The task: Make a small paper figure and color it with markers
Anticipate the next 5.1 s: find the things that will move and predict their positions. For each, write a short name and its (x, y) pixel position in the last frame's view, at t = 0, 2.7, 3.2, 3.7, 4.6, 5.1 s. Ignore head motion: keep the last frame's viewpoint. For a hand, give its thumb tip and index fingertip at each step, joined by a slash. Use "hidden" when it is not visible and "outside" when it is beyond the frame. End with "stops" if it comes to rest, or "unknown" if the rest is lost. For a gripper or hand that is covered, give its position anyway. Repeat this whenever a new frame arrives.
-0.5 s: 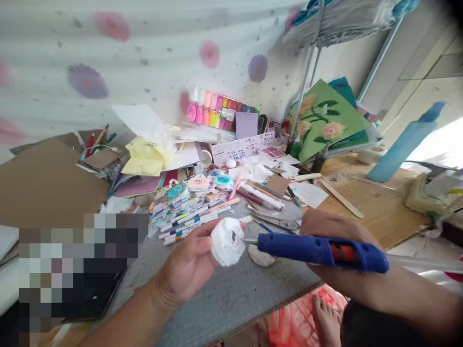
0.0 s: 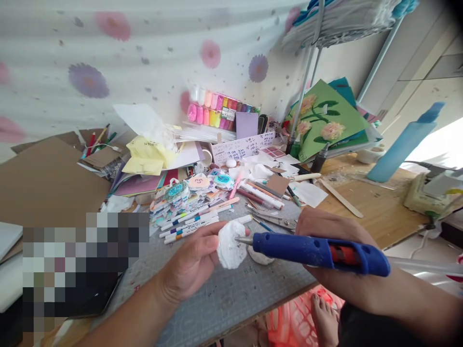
blue hot glue gun: (326, 253) (381, 185) (366, 179) (365, 178) (373, 186) (373, 186)
white round tissue pad: (231, 244) hidden hidden (214, 219) (224, 226) (234, 236)
white round tissue pad: (260, 254) (260, 254) (260, 254) (260, 254) (264, 240) (270, 226)
right hand: (305, 257)/(308, 266) (394, 190)/(393, 191) (361, 185)/(358, 179) (370, 182)/(370, 178) (275, 252)/(257, 223) (282, 241)/(261, 212)

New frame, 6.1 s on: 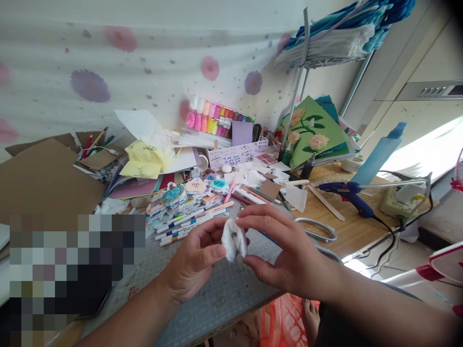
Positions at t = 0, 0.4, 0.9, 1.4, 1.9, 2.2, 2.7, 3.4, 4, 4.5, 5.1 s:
white round tissue pad: (229, 240) (231, 243) (236, 235) (234, 230) (238, 231) (235, 228) (234, 237) (234, 243) (226, 228) (229, 231) (228, 232)
white round tissue pad: (239, 240) (237, 242) (239, 234) (232, 234) (235, 238) (231, 231) (230, 238) (232, 243) (221, 228) (221, 233) (222, 233)
large silver scissors: (304, 231) (304, 231) (304, 231) (304, 231) (304, 231) (304, 231) (304, 231) (304, 231) (304, 231) (304, 231) (293, 230)
left hand: (229, 250)/(236, 224) (228, 251)/(237, 224) (222, 245)/(243, 227) (236, 242)/(235, 227) (237, 246)/(234, 233) (234, 236)/(231, 227) (234, 233)/(231, 234) (241, 242)/(236, 239) (227, 226)/(229, 219) (230, 232)/(229, 223) (232, 237)/(229, 223)
right hand: (249, 257)/(235, 227) (245, 261)/(229, 236) (241, 253)/(238, 222) (236, 248)/(243, 234) (241, 248)/(247, 240) (239, 241)/(245, 239) (237, 242)/(245, 241) (236, 236)/(244, 244) (249, 238)/(247, 229) (256, 238)/(251, 232) (289, 234)/(282, 231)

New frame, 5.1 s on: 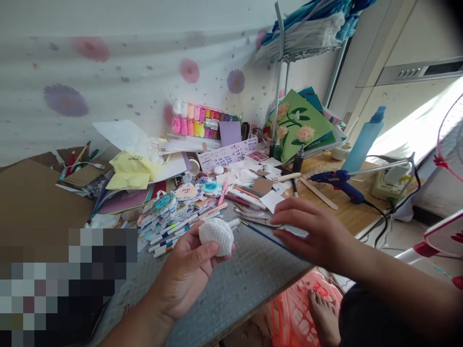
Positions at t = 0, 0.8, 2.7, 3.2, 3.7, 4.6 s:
white round tissue pad: (217, 236) (209, 225) (218, 236) (214, 234) (233, 248) (225, 238)
white round tissue pad: (216, 237) (204, 226) (214, 237) (214, 234) (232, 250) (225, 238)
large silver scissors: (284, 227) (308, 224) (313, 226) (304, 229) (292, 231) (292, 231)
left hand: (220, 241)/(218, 226) (205, 228)/(207, 219) (213, 237)/(216, 227) (220, 236)/(216, 222) (240, 260)/(235, 246) (234, 249)/(234, 233)
right hand: (280, 231)/(273, 228) (309, 239)/(297, 210) (309, 245)/(299, 217) unknown

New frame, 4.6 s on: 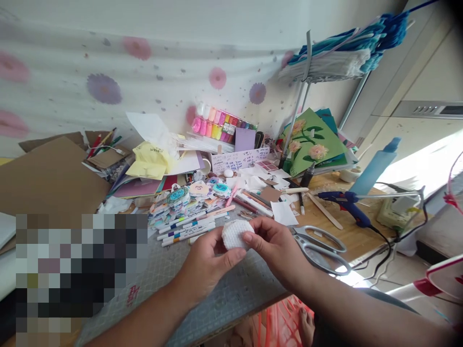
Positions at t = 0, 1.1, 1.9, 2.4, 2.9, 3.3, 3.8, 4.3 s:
white round tissue pad: (237, 235) (246, 238) (251, 242) (252, 249) (249, 245) (239, 236) (247, 241) (240, 235)
white round tissue pad: (237, 235) (246, 238) (251, 242) (252, 249) (249, 245) (239, 236) (247, 242) (239, 236)
left hand: (246, 247)/(245, 233) (238, 238)/(242, 247) (242, 243)/(247, 233) (241, 240)/(247, 240) (241, 238)/(242, 237) (235, 234)/(230, 235) (239, 239)/(235, 237) (230, 229)/(229, 225)
right hand: (241, 233)/(246, 236) (253, 244)/(245, 214) (248, 278)/(246, 221) (245, 287)/(240, 221) (241, 277)/(239, 217) (270, 239)/(275, 230) (298, 232)/(288, 216) (298, 231)/(298, 239)

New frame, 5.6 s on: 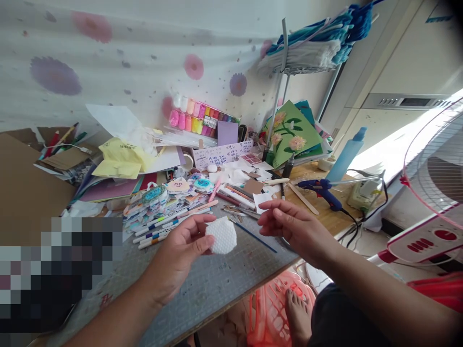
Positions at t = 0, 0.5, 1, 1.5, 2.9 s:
white round tissue pad: (221, 236) (232, 244) (225, 253) stops
white round tissue pad: (221, 236) (232, 244) (225, 253) stops
left hand: (216, 233)/(215, 218) (218, 235)/(220, 235) (198, 217)/(197, 218) (201, 223)/(200, 223) unknown
right hand: (272, 212)/(261, 209) (235, 261)/(230, 220) (234, 240)/(230, 234) (281, 209)/(275, 207) (241, 160)/(241, 159)

